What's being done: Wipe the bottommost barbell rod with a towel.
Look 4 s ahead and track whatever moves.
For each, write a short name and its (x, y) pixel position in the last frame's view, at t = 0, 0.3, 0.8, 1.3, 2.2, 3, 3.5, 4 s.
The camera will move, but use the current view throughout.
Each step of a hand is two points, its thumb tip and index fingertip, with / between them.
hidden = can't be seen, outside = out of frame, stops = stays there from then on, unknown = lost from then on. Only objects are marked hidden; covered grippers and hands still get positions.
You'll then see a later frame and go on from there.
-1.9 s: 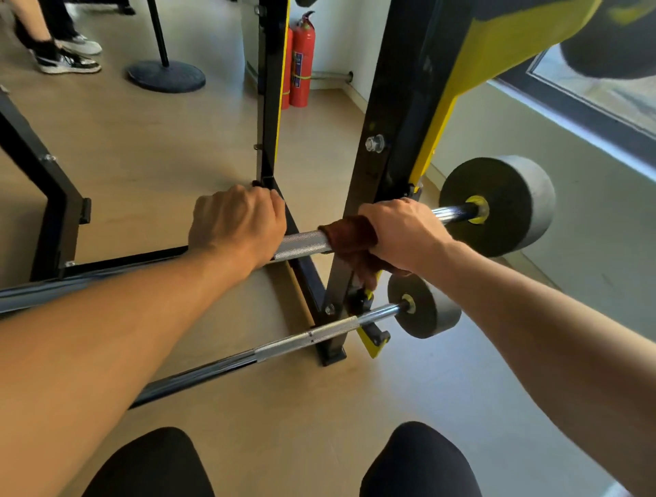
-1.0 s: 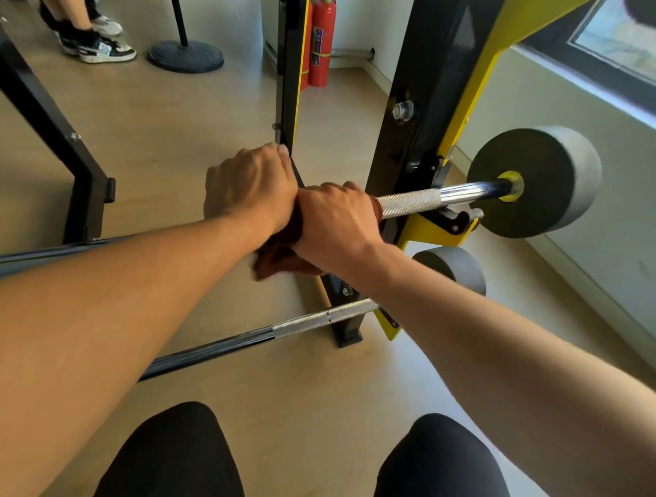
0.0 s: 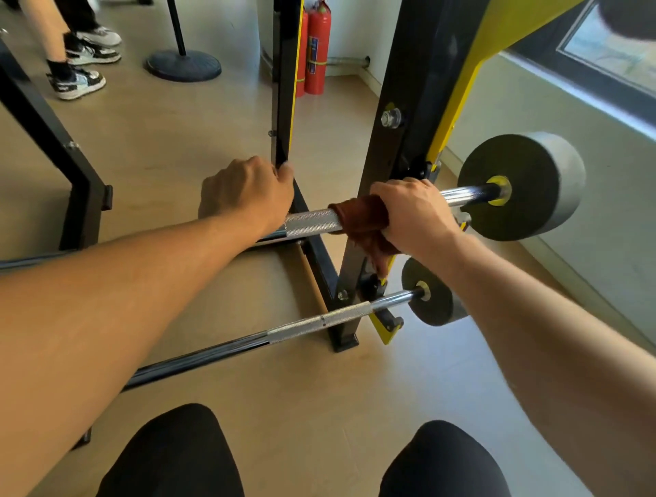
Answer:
brown towel: (367, 225) (291, 239) (317, 251) (433, 255) (472, 223) (451, 213) (465, 215) (461, 218)
left hand: (287, 152)/(268, 194) (287, 147)/(266, 192) (341, 207)/(310, 219) (462, 197)/(462, 171) (400, 180)/(372, 205) (399, 183)/(379, 207) (395, 183)/(385, 206) (403, 179)/(383, 203)
right hand: (379, 219)/(370, 200) (300, 255)/(292, 204) (339, 221)/(381, 200) (471, 220)/(475, 209) (453, 203)/(455, 201) (445, 202)/(442, 197) (461, 202)/(459, 196) (454, 200)/(457, 198)

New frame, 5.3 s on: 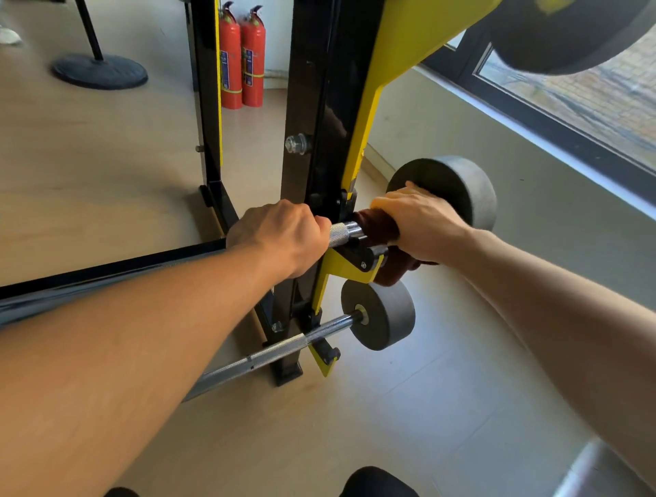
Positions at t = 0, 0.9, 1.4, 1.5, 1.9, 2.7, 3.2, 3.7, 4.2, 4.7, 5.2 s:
brown towel: (384, 241) (172, 277) (33, 337) (61, 322) (25, 349) outside outside outside outside outside outside
left hand: (318, 208)/(298, 236) outside outside outside outside outside unknown
right hand: (381, 232)/(373, 222) (185, 335)/(161, 243) outside/(3, 296) (98, 340)/(91, 288) outside/(58, 306) outside outside outside unknown

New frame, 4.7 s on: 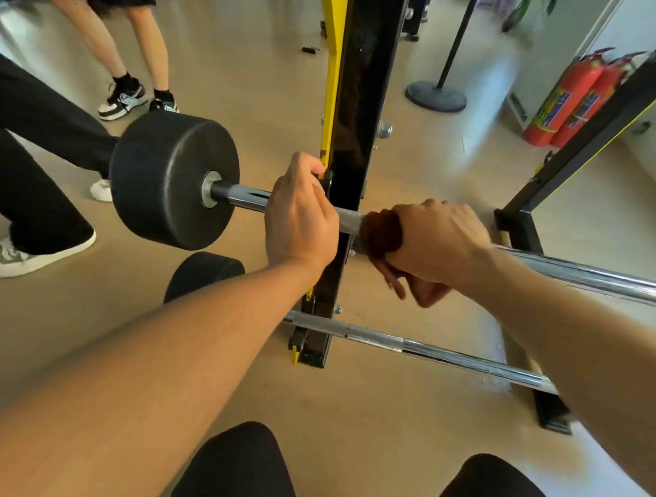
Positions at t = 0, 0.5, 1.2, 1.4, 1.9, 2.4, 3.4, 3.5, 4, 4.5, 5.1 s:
brown towel: (395, 251) (443, 273) (451, 266) (360, 268) (480, 266) (373, 254) (437, 264) (443, 269) (469, 301) (461, 372) (435, 377)
left hand: (310, 178)/(317, 164) (314, 179)/(319, 167) (313, 177)/(320, 169) (313, 182)/(318, 170) (315, 180)/(321, 170) (318, 184)/(323, 171) (447, 293)/(403, 286) (466, 278)/(421, 261) (467, 316)/(457, 338) (477, 345)/(476, 349) (397, 375)/(409, 323)
right hand: (379, 241)/(395, 234) (431, 260)/(448, 251) (438, 262)/(455, 255) (341, 223)/(350, 224) (474, 266)/(489, 263) (374, 238)/(384, 227) (478, 265)/(489, 229) (478, 264)/(487, 227) (485, 338)/(515, 304) (497, 353)/(491, 323) (421, 363)/(429, 343)

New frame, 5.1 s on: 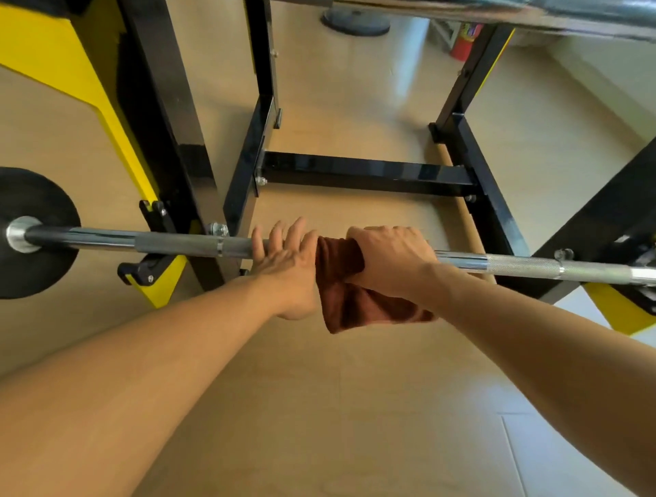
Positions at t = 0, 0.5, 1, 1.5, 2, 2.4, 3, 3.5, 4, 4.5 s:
brown towel: (357, 287) (387, 280) (209, 289) (287, 273) (270, 266) (46, 271) (100, 283) (118, 269) (61, 254) (267, 269)
left hand: (304, 295)/(313, 224) (272, 250)/(271, 230) (165, 203)/(174, 193) (204, 221)/(196, 218) (238, 225)/(241, 230) outside outside outside outside/(0, 166) (222, 203)/(209, 282)
right hand: (335, 272)/(344, 246) (372, 281)/(384, 264) (173, 244)/(185, 241) (272, 275)/(279, 251) (266, 241)/(265, 219) (33, 204)/(29, 157) (63, 259)/(83, 236) (119, 254)/(121, 233) (44, 253)/(40, 229) (287, 217)/(276, 213)

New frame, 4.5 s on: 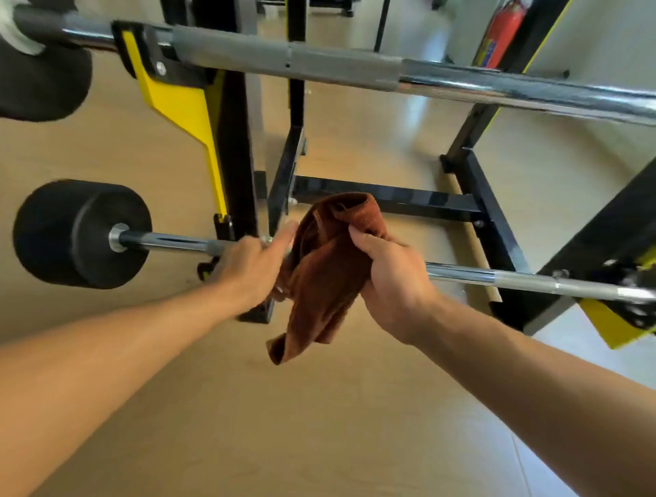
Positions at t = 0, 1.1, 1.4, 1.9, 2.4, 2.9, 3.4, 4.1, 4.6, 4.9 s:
brown towel: (330, 268) (498, 289) (532, 289) (553, 295) (534, 296) (521, 295) (504, 294) (564, 294) (535, 297) (544, 295)
left hand: (298, 218)/(282, 277) (421, 295)/(433, 242) (433, 289)/(438, 270) (480, 283)/(476, 278) (481, 285)/(470, 279) (485, 282)/(471, 277) (479, 283)/(468, 277) (478, 283)/(468, 274) (482, 277)/(467, 270) (467, 289)/(465, 254)
right hand: (348, 230)/(339, 227) (497, 286)/(507, 280) (516, 286)/(534, 286) (557, 299)/(565, 287) (539, 292)/(550, 287) (532, 291)/(543, 290) (512, 288)/(521, 284) (569, 297)/(574, 288) (541, 294)/(550, 288) (543, 293)/(557, 292)

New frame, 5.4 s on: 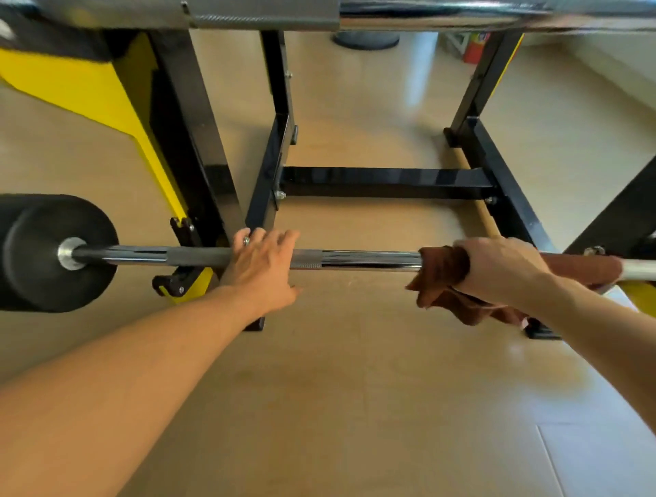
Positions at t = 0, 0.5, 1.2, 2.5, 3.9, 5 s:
brown towel: (466, 282) (446, 280) (332, 272) (452, 284) outside outside
left hand: (305, 288)/(298, 236) (291, 297)/(294, 252) (295, 306)/(293, 248) (429, 248)/(386, 272) (618, 333)/(617, 247) (636, 344)/(624, 243)
right hand: (435, 273)/(457, 270) (441, 272)/(460, 271) (317, 270)/(323, 256) (457, 250)/(442, 242) outside outside

